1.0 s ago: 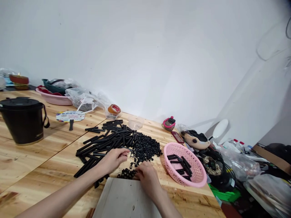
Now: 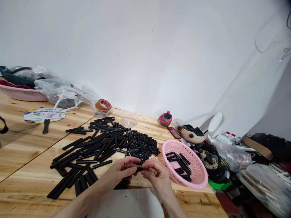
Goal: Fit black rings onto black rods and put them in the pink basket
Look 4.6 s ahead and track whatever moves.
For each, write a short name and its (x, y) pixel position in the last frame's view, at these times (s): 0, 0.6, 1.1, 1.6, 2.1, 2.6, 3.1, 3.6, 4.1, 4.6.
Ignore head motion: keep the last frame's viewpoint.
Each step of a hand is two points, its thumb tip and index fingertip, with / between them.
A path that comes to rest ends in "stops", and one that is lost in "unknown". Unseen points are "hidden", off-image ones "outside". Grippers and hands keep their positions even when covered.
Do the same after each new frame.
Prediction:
black rod: (135, 169) (135, 173) (135, 175) (135, 175) (134, 173) (135, 176) (134, 178) (133, 166) (133, 169) (135, 173)
small black ring: (140, 168) (142, 172) (141, 173) (140, 173) (139, 174) (139, 176) (137, 178) (138, 171) (133, 179) hidden
left hand: (139, 168)/(141, 163) (138, 173)/(139, 167) (137, 175)/(138, 170) (138, 174)/(137, 170) (138, 173)/(138, 169) (138, 174)/(137, 172) (137, 177)/(135, 177) (138, 169)/(137, 166) (138, 170)/(136, 171) (140, 174)/(136, 177)
right hand: (142, 173)/(143, 169) (142, 177)/(142, 169) (140, 180)/(140, 178) (141, 178)/(137, 176) (142, 174)/(139, 174) (141, 177)/(139, 177) (139, 180)/(137, 180) (140, 175)/(140, 172) (139, 182)/(135, 180) (138, 186)/(132, 187)

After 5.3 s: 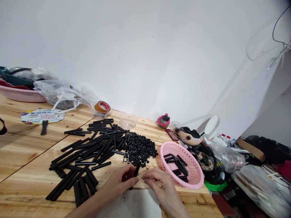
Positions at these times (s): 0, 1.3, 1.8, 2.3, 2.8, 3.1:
black rod: (135, 176) hidden hidden (132, 168) (140, 185) (137, 192)
right hand: (145, 180)/(142, 181) (171, 138)/(173, 135) (170, 133)/(173, 132) (168, 128)/(167, 125) (141, 183)/(139, 175) (135, 195)/(133, 194)

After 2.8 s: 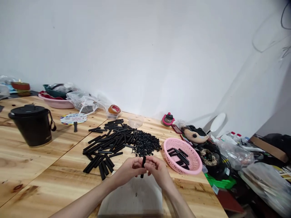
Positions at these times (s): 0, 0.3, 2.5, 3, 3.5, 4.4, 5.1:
black rod: (143, 167) (141, 171) (94, 213) outside (103, 212) hidden hidden
left hand: (148, 171)/(145, 171) (143, 181)/(143, 181) outside outside outside (114, 162)/(117, 159) (115, 157)/(118, 156)
right hand: (144, 165)/(142, 160) (139, 172)/(138, 171) unknown

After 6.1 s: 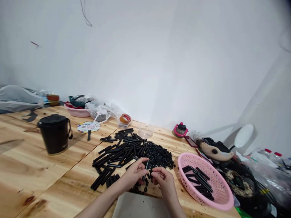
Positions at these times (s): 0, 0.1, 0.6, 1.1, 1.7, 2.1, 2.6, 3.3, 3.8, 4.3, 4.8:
left hand: (148, 170)/(149, 161) (152, 169)/(152, 160) (148, 162)/(145, 160) (147, 164)/(144, 163) (148, 166)/(145, 167) (148, 167)/(147, 166) (149, 167)/(147, 166) (148, 169)/(146, 169) (148, 168)/(145, 168) (148, 166)/(144, 164) (148, 168)/(145, 168)
right hand: (152, 172)/(152, 172) (153, 171)/(154, 171) (152, 175)/(152, 168) (151, 174)/(153, 169) (153, 174)/(155, 169) (153, 174)/(156, 170) (154, 175)/(155, 173) (152, 176)/(151, 174) (152, 176)/(149, 174) (155, 173)/(157, 164) (153, 175)/(156, 166)

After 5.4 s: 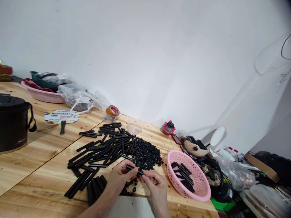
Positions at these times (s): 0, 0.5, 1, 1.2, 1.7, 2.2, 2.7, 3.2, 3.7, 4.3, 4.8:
black rod: (135, 170) (135, 169) (136, 171) (138, 171) (142, 198) (144, 203) hidden hidden hidden hidden hidden
black rod: hidden hidden hidden hidden (122, 168) (122, 168) (122, 165) (132, 169) (139, 179) (142, 186) (147, 194)
small black ring: (140, 172) (140, 173) (141, 175) (141, 179) hidden hidden hidden hidden hidden hidden hidden
small black ring: hidden hidden hidden hidden hidden hidden hidden hidden (150, 172) (154, 181) (156, 187)
left hand: (139, 169)/(135, 169) (139, 165)/(136, 167) (140, 166)/(138, 174) (142, 168)/(139, 175) (138, 204)/(144, 207) (134, 215)/(142, 204) (118, 167)/(121, 167) (132, 172)/(134, 165) (143, 177)/(138, 176) (145, 186)/(144, 181) (152, 196)/(158, 189)
right hand: (143, 177)/(144, 175) (143, 175)/(142, 173) (143, 176)/(143, 175) (142, 183)/(143, 171) (142, 203)/(141, 193) (149, 203)/(145, 195) (161, 179)/(157, 173) (140, 182)/(136, 184) (152, 172)/(149, 170) (157, 182)/(154, 179) (158, 191)/(158, 187)

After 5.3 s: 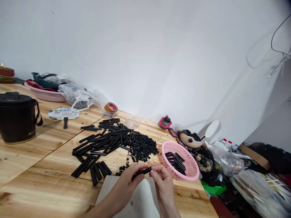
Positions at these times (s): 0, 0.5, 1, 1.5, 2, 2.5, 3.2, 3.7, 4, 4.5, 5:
left hand: (144, 175)/(150, 168) (148, 174)/(151, 173) (147, 173)/(149, 174) (147, 173)/(149, 174) (147, 174)/(149, 174) (147, 174)/(149, 174) (147, 175)/(147, 177) (147, 175)/(147, 179) stops
right hand: (152, 172)/(152, 170) (154, 174)/(155, 173) (154, 175)/(155, 175) (153, 175)/(154, 175) (155, 174)/(155, 170) (153, 174)/(153, 171) (154, 174)/(154, 175) (153, 176)/(153, 177) (154, 175)/(152, 175) (155, 175)/(153, 177) (154, 175)/(152, 171)

